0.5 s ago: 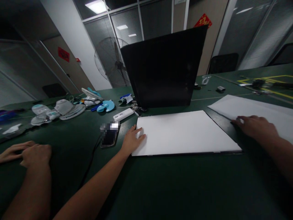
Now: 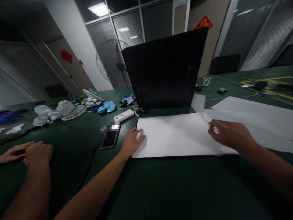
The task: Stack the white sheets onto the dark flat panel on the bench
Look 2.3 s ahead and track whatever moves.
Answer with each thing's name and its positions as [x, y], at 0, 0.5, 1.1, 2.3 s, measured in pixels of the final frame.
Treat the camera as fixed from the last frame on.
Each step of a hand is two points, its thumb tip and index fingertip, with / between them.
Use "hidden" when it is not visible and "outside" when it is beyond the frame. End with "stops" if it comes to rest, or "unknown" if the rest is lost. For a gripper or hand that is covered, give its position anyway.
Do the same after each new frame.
translucent white sheet: [243, 125] [195, 135] [185, 135] [180, 137]
right hand: [211, 129]/[212, 128] [186, 157]/[180, 150] [228, 116]/[229, 116] unknown

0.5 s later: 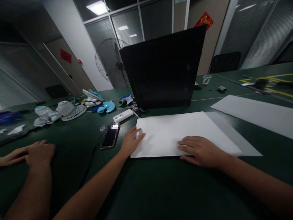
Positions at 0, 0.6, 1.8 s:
translucent white sheet: [192, 134] [183, 134] [179, 136]
left hand: [143, 134]/[141, 130] [138, 138]/[140, 129] [140, 137]/[141, 130]
right hand: [184, 156]/[178, 150] [227, 115]/[228, 115] unknown

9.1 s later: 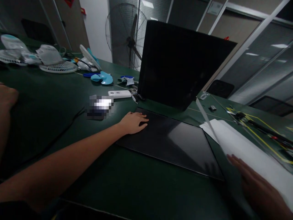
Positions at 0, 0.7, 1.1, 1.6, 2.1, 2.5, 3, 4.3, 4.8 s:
translucent white sheet: hidden hidden hidden hidden [244, 144] [244, 144] [244, 144] [250, 151] [245, 151]
translucent white sheet: [252, 153] [252, 153] [244, 147] [241, 142] [214, 147] [194, 138] [182, 139] [184, 139] [184, 139]
translucent white sheet: hidden [178, 142] [179, 142] [171, 137] [145, 135] [145, 135] hidden hidden hidden
left hand: [148, 125]/[149, 121] [139, 119]/[142, 107] [145, 124]/[147, 119] [141, 118]/[142, 116] [139, 118]/[143, 114] [139, 118]/[143, 113] [139, 116]/[142, 112] [139, 120]/[142, 115] [139, 119]/[142, 115]

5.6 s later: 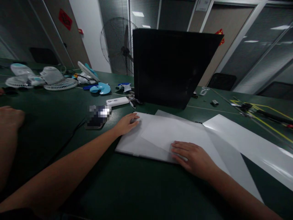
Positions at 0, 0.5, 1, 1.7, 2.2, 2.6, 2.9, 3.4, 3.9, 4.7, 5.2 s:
glossy white sheet: [252, 145] [252, 145] [252, 145] [260, 148] [264, 150] [271, 153] [281, 159] [279, 159] [215, 147] [193, 142] [174, 142]
translucent white sheet: [199, 142] [178, 137] [169, 140] [171, 140] [171, 140] [171, 140] [171, 140] [171, 140] [171, 140] [171, 140] hidden
right hand: [177, 157]/[170, 151] [198, 138]/[200, 140] [186, 146]/[182, 137] [222, 135]/[228, 135] [229, 134]/[232, 132] [230, 133]/[231, 130] [236, 134]/[248, 134] [245, 138]/[247, 139] [189, 149]/[182, 134] [178, 161]/[168, 156] [193, 139]/[191, 134]

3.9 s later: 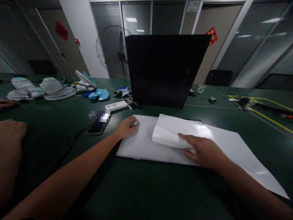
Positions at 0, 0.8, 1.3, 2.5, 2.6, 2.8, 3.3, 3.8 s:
glossy white sheet: [211, 144] [188, 141] [173, 141] [172, 139] [172, 139] [175, 137] [174, 138] [173, 140]
right hand: [188, 147]/[181, 133] [177, 160]/[168, 155] [192, 138]/[190, 133] [205, 130]/[205, 126] [209, 128]/[207, 125] [221, 125]/[215, 121] [223, 125]/[212, 122] [212, 131]/[206, 124]

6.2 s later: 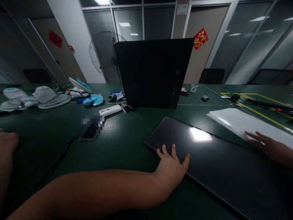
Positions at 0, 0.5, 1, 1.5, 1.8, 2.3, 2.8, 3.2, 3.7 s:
dark flat panel: [215, 159] [161, 137] [156, 137] [156, 137] hidden hidden hidden hidden hidden
glossy white sheet: hidden [248, 125] [211, 139] [162, 134] [162, 137] [162, 136] [160, 136] stops
translucent white sheet: hidden hidden [234, 126] [234, 126] [234, 126] [234, 126] [252, 131] [248, 133] [246, 134]
left hand: [178, 167]/[189, 156] [153, 160]/[154, 146] [134, 140]/[134, 129] [129, 141]/[131, 130] [129, 137]/[129, 132] [130, 137]/[129, 128] [130, 139]/[130, 129] [130, 138]/[130, 129] [125, 131]/[126, 128]

